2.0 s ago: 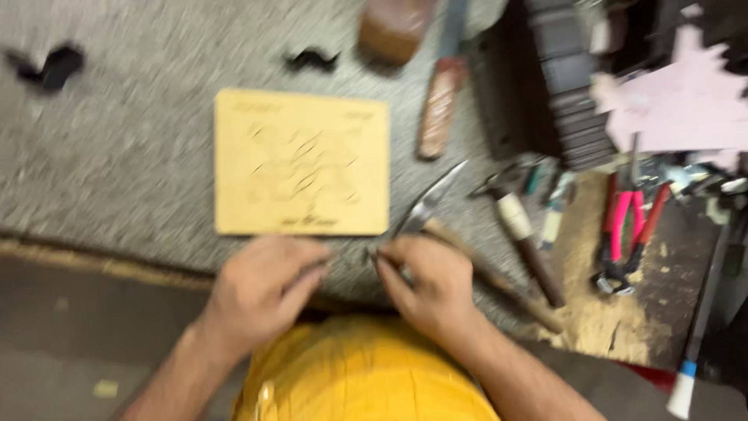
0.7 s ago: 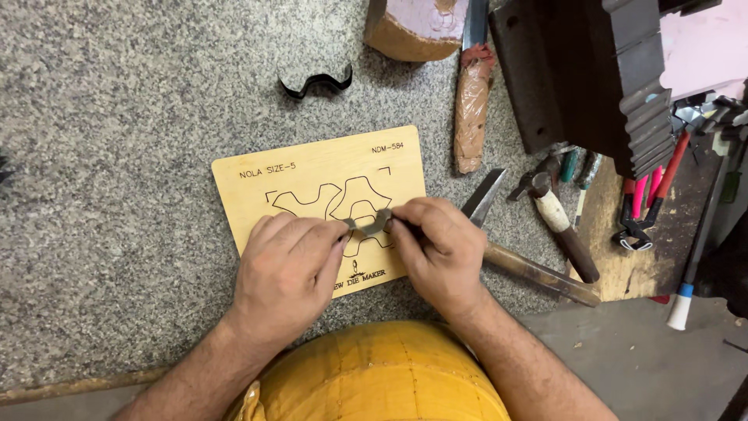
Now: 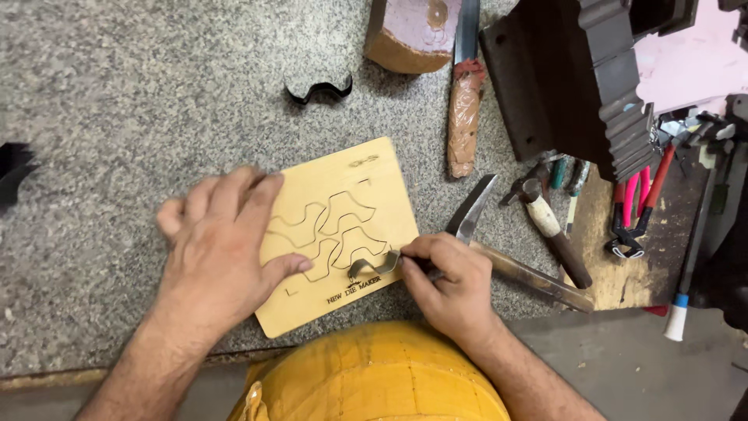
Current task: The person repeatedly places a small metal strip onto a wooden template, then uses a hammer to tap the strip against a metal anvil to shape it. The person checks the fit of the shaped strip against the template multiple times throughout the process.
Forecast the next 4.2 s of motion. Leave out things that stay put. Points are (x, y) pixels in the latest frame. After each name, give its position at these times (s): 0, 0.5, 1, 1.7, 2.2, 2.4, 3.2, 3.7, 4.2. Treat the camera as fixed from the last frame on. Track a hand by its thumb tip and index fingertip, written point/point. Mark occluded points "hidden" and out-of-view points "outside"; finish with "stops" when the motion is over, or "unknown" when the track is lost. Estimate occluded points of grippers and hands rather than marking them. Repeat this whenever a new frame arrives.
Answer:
small bent metal strip: (373, 267) (364, 289) (349, 241) (352, 255) (347, 247) (346, 246) (349, 243) stops
wooden template board: (330, 236) (308, 268) (337, 267) (366, 266) stops
left hand: (309, 271)/(275, 185) (294, 308)/(219, 257) (353, 371)/(330, 343) (322, 307)/(304, 280) (321, 257)/(315, 253) (321, 257)/(315, 256) (326, 255)/(316, 256) (327, 255)/(315, 260) (327, 249)/(321, 250)
right hand: (406, 258)/(408, 250) (392, 285)/(398, 282) (369, 232)/(378, 227) (383, 247)/(389, 242) (372, 243)/(379, 237) (373, 245)/(378, 238) (375, 243)/(378, 234) (372, 243)/(378, 238) (378, 244)/(383, 236)

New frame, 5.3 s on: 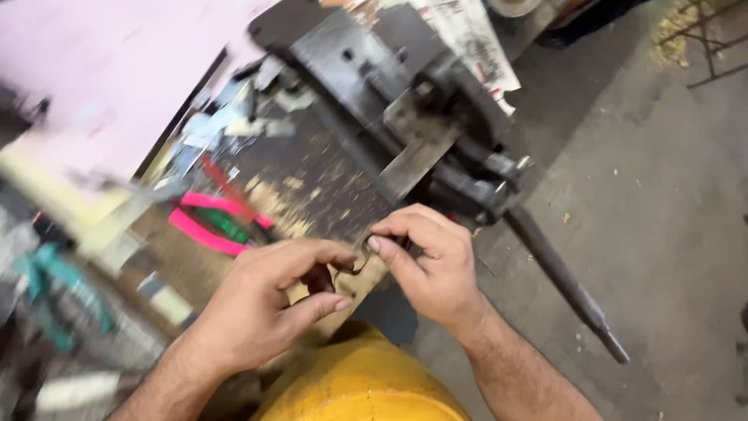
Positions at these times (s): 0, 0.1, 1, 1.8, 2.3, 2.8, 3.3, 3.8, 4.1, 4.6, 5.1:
small bent metal strip: (351, 264) (371, 232) (399, 87) (398, 90) (397, 91) (396, 93) (412, 150) outside outside outside outside
left hand: (343, 302)/(347, 260) (365, 262)/(362, 223) (391, 108)/(383, 87) (384, 104)/(382, 80) (381, 110)/(379, 83) (379, 110)/(383, 90) (396, 176)/(398, 149) outside outside outside outside
right hand: (374, 239)/(378, 227) (413, 230)/(427, 197) (593, 318)/(610, 322) (595, 319)/(602, 318) (594, 326)/(601, 320) (587, 329)/(589, 322) (525, 250)/(547, 214) outside outside outside outside

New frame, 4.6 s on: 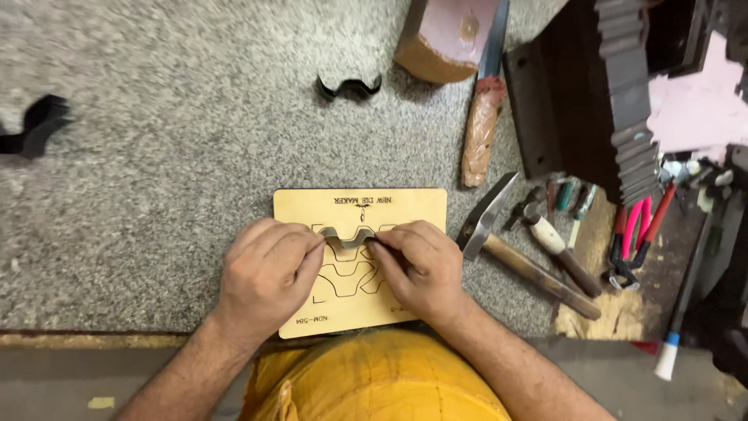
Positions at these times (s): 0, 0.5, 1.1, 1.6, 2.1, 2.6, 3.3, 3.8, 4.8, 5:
small bent metal strip: (347, 239) (348, 231) (348, 232) (349, 230) (349, 231) (348, 230) (349, 229) (349, 229) (445, 256) (502, 252)
left hand: (320, 242)/(313, 242) (321, 234)/(313, 239) (325, 240)/(312, 242) (326, 234)/(313, 240) (326, 229)/(313, 241) (325, 231)/(314, 238) (327, 229)/(314, 239) (325, 230)/(312, 239) (436, 285)/(448, 244) (484, 280)/(495, 231)
right hand: (374, 245)/(382, 236) (377, 240)/(384, 230) (377, 240)/(385, 231) (377, 237)/(385, 229) (378, 238)/(385, 230) (377, 236)/(385, 228) (378, 234)/(387, 226) (379, 235)/(387, 227) (499, 265)/(526, 247) (522, 274)/(548, 251)

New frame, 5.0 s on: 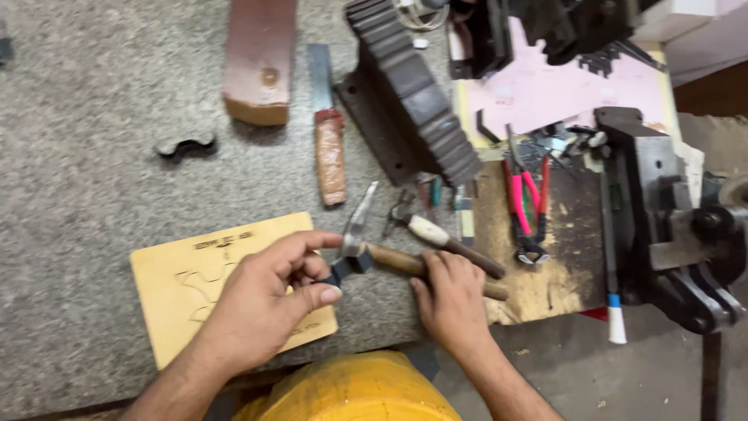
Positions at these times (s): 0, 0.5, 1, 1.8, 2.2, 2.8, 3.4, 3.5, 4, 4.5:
small bent metal strip: (346, 268) (425, 188) (454, 83) outside outside outside outside outside (614, 79) (301, 273)
small hammer with white-taped handle: (444, 241) (431, 233) (487, 231) (624, 171) (640, 102) (647, 127) (610, 67) (610, 91) (518, 213) (459, 230)
large pointed hammer with wooden handle: (418, 265) (396, 275) (418, 250) stops
left hand: (332, 298)/(337, 251) (407, 202)/(398, 171) (446, 76)/(445, 69) outside outside outside outside outside (574, 122)/(587, 86) (262, 289)/(263, 278)
right hand: (414, 283)/(427, 255) (443, 252)/(458, 234) (509, 256)/(494, 246) (611, 194)/(582, 179) (637, 110)/(604, 100) (640, 91)/(616, 85) (608, 80)/(582, 91) (608, 88)/(584, 88) (524, 230)/(535, 216) (415, 272)/(425, 241)

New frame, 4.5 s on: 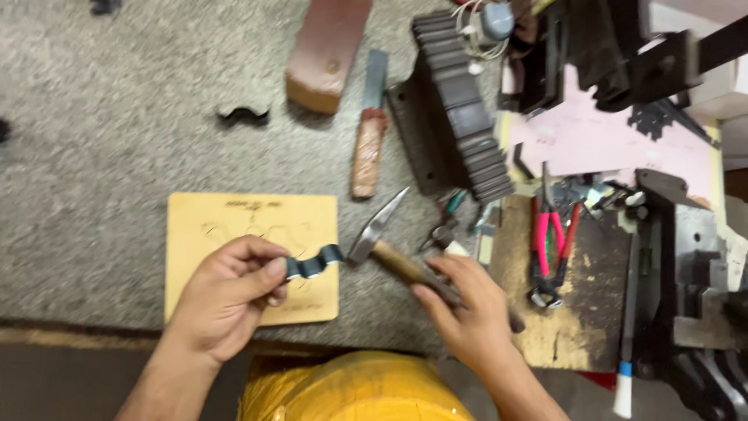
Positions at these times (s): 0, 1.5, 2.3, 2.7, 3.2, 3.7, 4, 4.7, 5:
small bent metal strip: (312, 263) (247, 225) (247, 226) (245, 228) (250, 237) (447, 239) (544, 240) (689, 241) (685, 243)
left hand: (274, 267)/(278, 258) (221, 229)/(215, 224) (223, 226)/(215, 226) (218, 231)/(212, 229) (225, 232)/(218, 226) (428, 282)/(444, 276) (601, 290)/(625, 294) (683, 245)/(691, 238) (677, 243)/(684, 237)
right hand: (418, 290)/(434, 262) (276, 231)/(280, 226) (276, 233)/(280, 228) (274, 235)/(280, 233) (283, 234)/(288, 232) (472, 295)/(488, 279) outside outside outside

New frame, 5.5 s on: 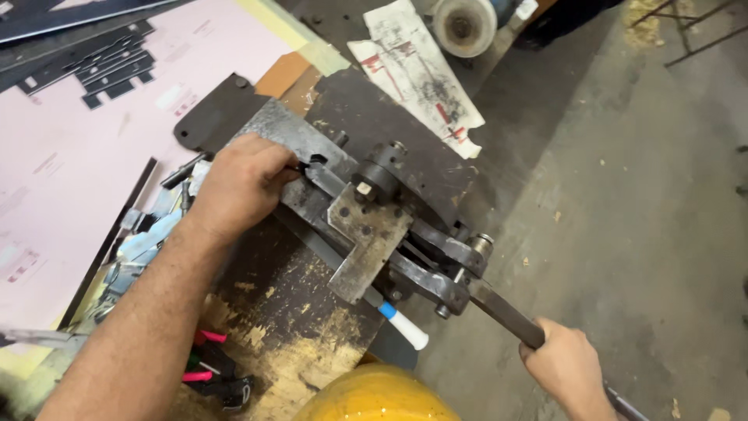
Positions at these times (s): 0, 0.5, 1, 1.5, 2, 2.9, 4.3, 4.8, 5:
small bent metal strip: (300, 167) (305, 178) outside outside outside outside outside outside outside
left hand: (297, 178)/(292, 170) (302, 186)/(294, 180) outside outside outside outside outside outside outside
right hand: (530, 352)/(539, 344) (508, 369)/(519, 356) outside outside outside outside outside outside outside

